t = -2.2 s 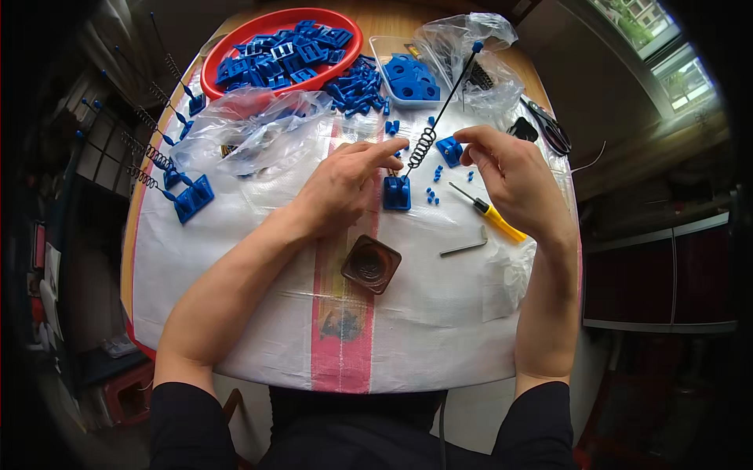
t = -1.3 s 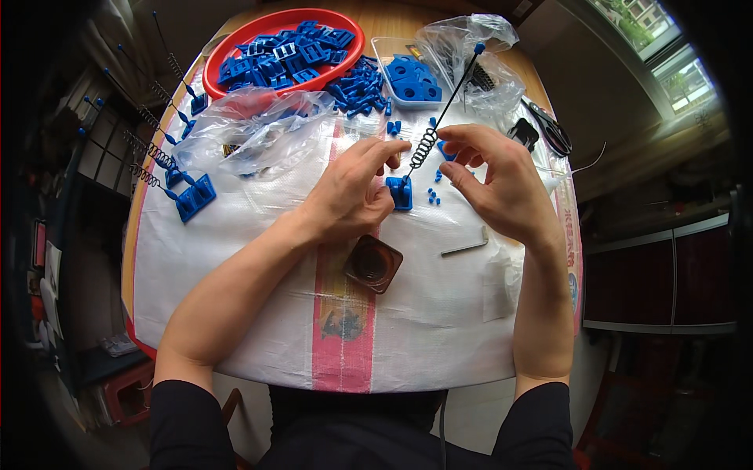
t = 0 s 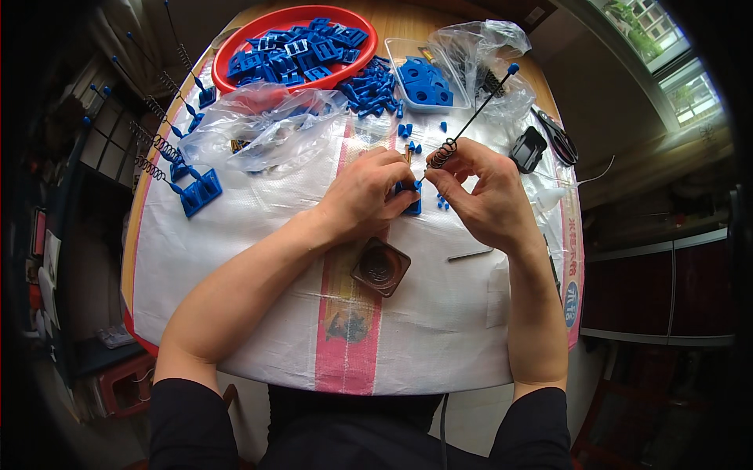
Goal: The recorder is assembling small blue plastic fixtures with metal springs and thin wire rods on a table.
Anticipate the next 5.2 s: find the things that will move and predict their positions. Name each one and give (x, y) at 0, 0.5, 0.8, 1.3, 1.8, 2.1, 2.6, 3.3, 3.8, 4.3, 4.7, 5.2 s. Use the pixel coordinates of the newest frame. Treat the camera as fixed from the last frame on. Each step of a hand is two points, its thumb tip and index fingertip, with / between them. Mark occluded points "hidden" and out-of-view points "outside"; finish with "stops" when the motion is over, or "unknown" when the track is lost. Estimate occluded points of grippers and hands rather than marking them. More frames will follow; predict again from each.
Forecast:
black coiled wire rod with blue tip: (454, 140) (452, 139) (451, 139) (449, 139) (450, 139) (451, 141) (453, 143) (450, 142) (453, 140) (504, 119) (534, 111) (539, 108)
left hand: (410, 195)/(410, 183) (406, 196)/(412, 181) (392, 195)/(414, 179) (385, 178)/(403, 161) (405, 197)/(407, 183) (407, 197)/(411, 186) (409, 197)/(411, 186) (406, 197)/(409, 187) (408, 197)/(410, 186) (405, 195)/(409, 186) (392, 158)/(401, 142) (420, 144)/(418, 136)
right hand: (434, 174)/(441, 169) (432, 174)/(439, 169) (432, 174)/(440, 170) (432, 174)/(438, 168) (435, 175)/(448, 172) (436, 177)/(447, 172) (438, 175)/(446, 171) (433, 179)/(445, 176) (448, 187)/(449, 171) (460, 150)/(461, 147) (491, 141)/(490, 140) (501, 140)/(500, 139)

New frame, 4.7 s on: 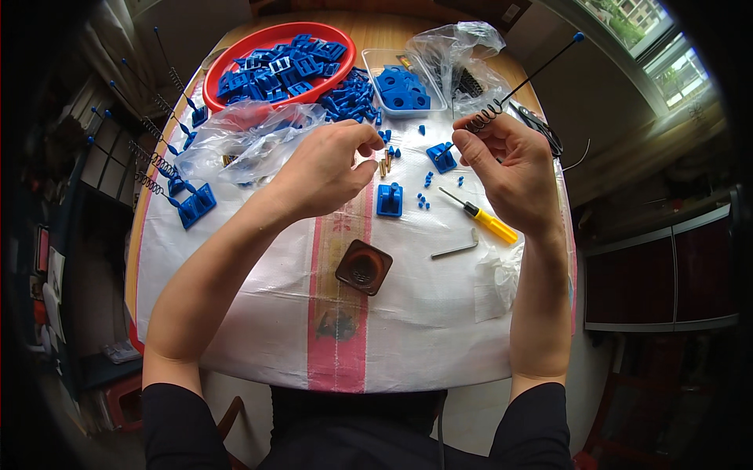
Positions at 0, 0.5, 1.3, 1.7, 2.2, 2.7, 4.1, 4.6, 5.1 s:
black coiled wire rod with blue tip: (499, 102) (503, 99) (484, 110) (482, 111) (480, 114) (479, 115) (472, 118) stops
small blue cone sleeve: hidden hidden (365, 152) (367, 156) (369, 158) (369, 159) (377, 161) (379, 158) (375, 155)
left hand: (369, 163)/(377, 147) (399, 148)/(397, 140) (355, 150)/(376, 140) (358, 155)/(374, 142) (355, 146)/(373, 150) (355, 149)/(377, 148) (362, 156)/(380, 148) (367, 160)/(384, 148) (378, 160)/(383, 150)
right hand: (457, 136)/(459, 136) (465, 133)/(466, 133) (447, 144)/(452, 144) (444, 145)/(450, 144) (438, 149)/(443, 146) (435, 149)/(441, 146) (431, 153)/(437, 151) stops

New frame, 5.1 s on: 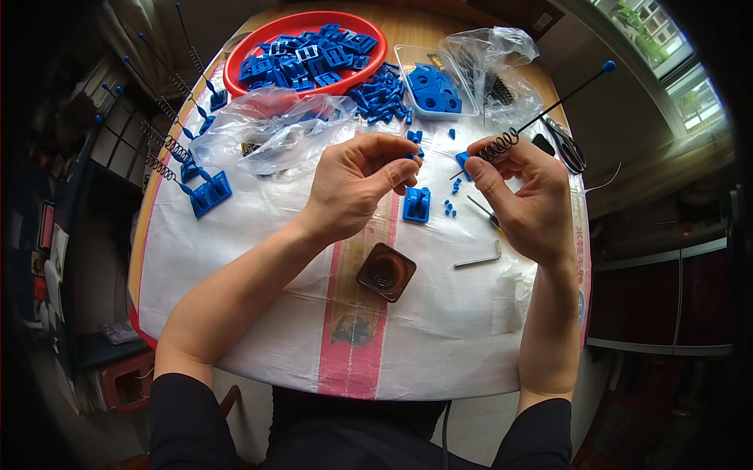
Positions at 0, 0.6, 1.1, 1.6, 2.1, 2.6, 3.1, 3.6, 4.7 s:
black coiled wire rod with blue tip: (516, 132) (517, 132) (518, 134) (544, 145) (536, 148) (509, 145) (465, 134) stops
small blue cone sleeve: (411, 157) (414, 163) (412, 158) (418, 159) (422, 169) (427, 175) (432, 185) stops
left hand: (414, 163)/(418, 153) (415, 171)/(421, 159) (409, 161)/(416, 151) (406, 161)/(419, 152) (412, 169)/(424, 161) (418, 176)/(429, 168) (426, 184)/(431, 174) (419, 178)/(427, 172) (415, 203)/(420, 191)
right hand: (470, 164)/(476, 160) (471, 162)/(477, 161) (470, 164)/(472, 156) (472, 163)/(470, 144) (467, 168)/(468, 152) (451, 173)/(451, 155) (440, 171)/(438, 155) (441, 171)/(435, 153) (439, 172)/(437, 161)

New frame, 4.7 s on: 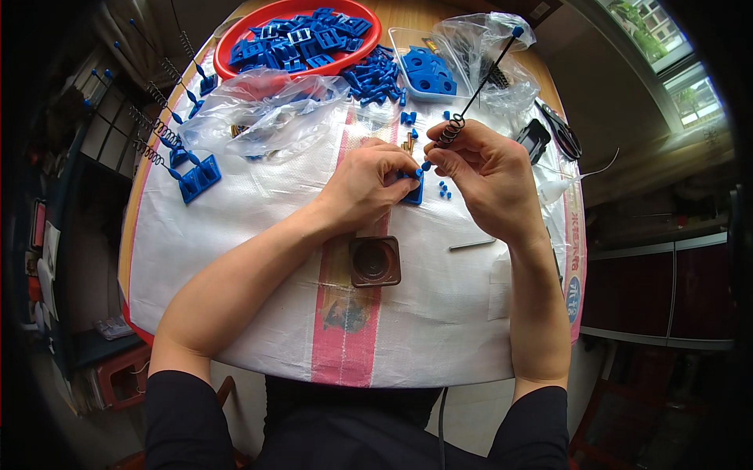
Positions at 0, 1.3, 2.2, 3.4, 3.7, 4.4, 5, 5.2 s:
black coiled wire rod with blue tip: (460, 116) (458, 122) (458, 128) (467, 129) (466, 128) (445, 74) (456, 74) (458, 74)
blue plastic base with pivot stem: (412, 190) (411, 193) (411, 193) (411, 194) (410, 194) (419, 198) (423, 204) (425, 205)
left hand: (410, 185)/(414, 173) (412, 187)/(417, 176) (412, 185)/(417, 176) (414, 186)/(414, 175) (414, 186)/(416, 175) (422, 182)/(425, 182) (433, 183)/(436, 184) (432, 184)/(436, 183)
right hand: (435, 152)/(433, 140) (434, 159)/(432, 147) (433, 162)/(431, 153) (432, 176)/(426, 168) (430, 180)/(425, 167) (450, 152)/(431, 135) (448, 146)/(429, 143) (446, 152)/(428, 147)

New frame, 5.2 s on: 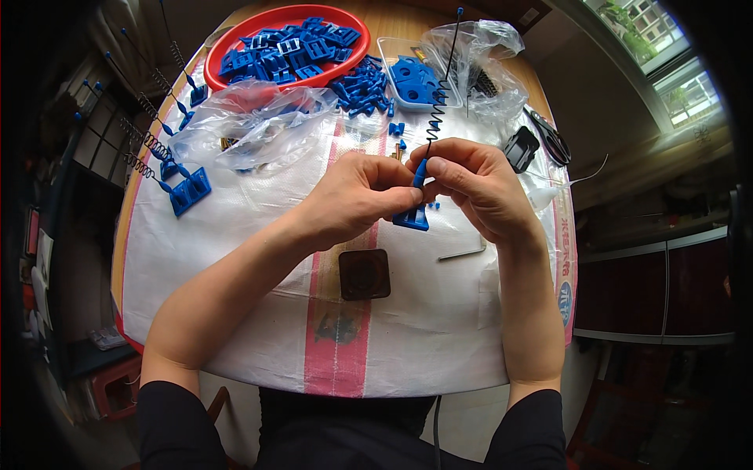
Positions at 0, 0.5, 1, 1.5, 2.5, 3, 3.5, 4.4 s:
black coiled wire rod with blue tip: (445, 85) (455, 86) (457, 87) (454, 88) (433, 75) (426, 73) (447, 69) (501, 85)
small blue cone sleeve: (421, 168) (424, 172) (425, 171) (424, 169) (421, 165) (421, 162) (425, 164) (441, 164)
left hand: (419, 196)/(423, 194) (422, 195)/(426, 194) (420, 194)/(428, 193) (418, 188)/(426, 193) (416, 180)/(428, 186) (416, 178)/(427, 178) (411, 175)/(431, 182) (425, 180)/(435, 180)
right hand: (433, 164)/(415, 158) (434, 166)/(418, 163) (435, 166)/(417, 165) (434, 165)/(418, 164) (428, 170)/(413, 166) (429, 169)/(416, 169) (428, 177)/(423, 166) (459, 171)/(444, 141)

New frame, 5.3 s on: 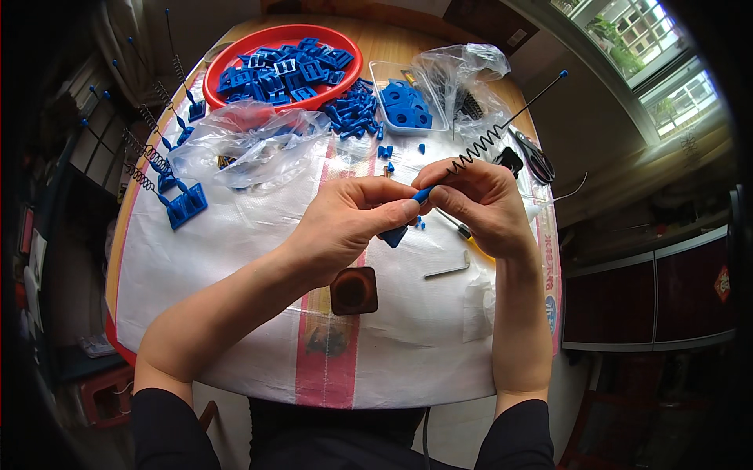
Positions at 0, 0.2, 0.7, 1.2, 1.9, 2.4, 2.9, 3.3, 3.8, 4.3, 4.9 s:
black coiled wire rod with blue tip: (499, 128) (502, 130) (522, 160) (535, 193) (558, 191) (474, 98) (396, 34) (404, 31) (402, 33) (375, 46) (366, 50)
blue plastic base with pivot stem: (394, 233) (392, 233) (380, 212) (380, 211) (386, 216) (413, 243) (411, 210) (403, 210) (401, 217) (409, 224) (415, 227)
small blue cone sleeve: (424, 194) (422, 195) (428, 198) (427, 200) (446, 206) (434, 191) (405, 154) (406, 143) (405, 146) (397, 152) (398, 158)
left hand: (414, 206)/(421, 201) (415, 207)/(422, 199) (420, 213)/(422, 202) (411, 211)/(404, 194) (425, 220)/(404, 203) (421, 204)/(430, 214) (398, 175)/(417, 177) (394, 168)/(410, 170) (367, 126)/(402, 126) (367, 138)/(404, 143) (371, 147)/(406, 157)
right hand: (432, 194)/(421, 182) (432, 197)/(422, 184) (432, 209)/(431, 190) (430, 213)/(431, 192) (433, 223)/(438, 197) (431, 212)/(430, 202) (435, 217)/(451, 176) (405, 215)/(405, 190) (403, 221)/(405, 198) (398, 231)/(407, 202) (399, 236)/(409, 205)

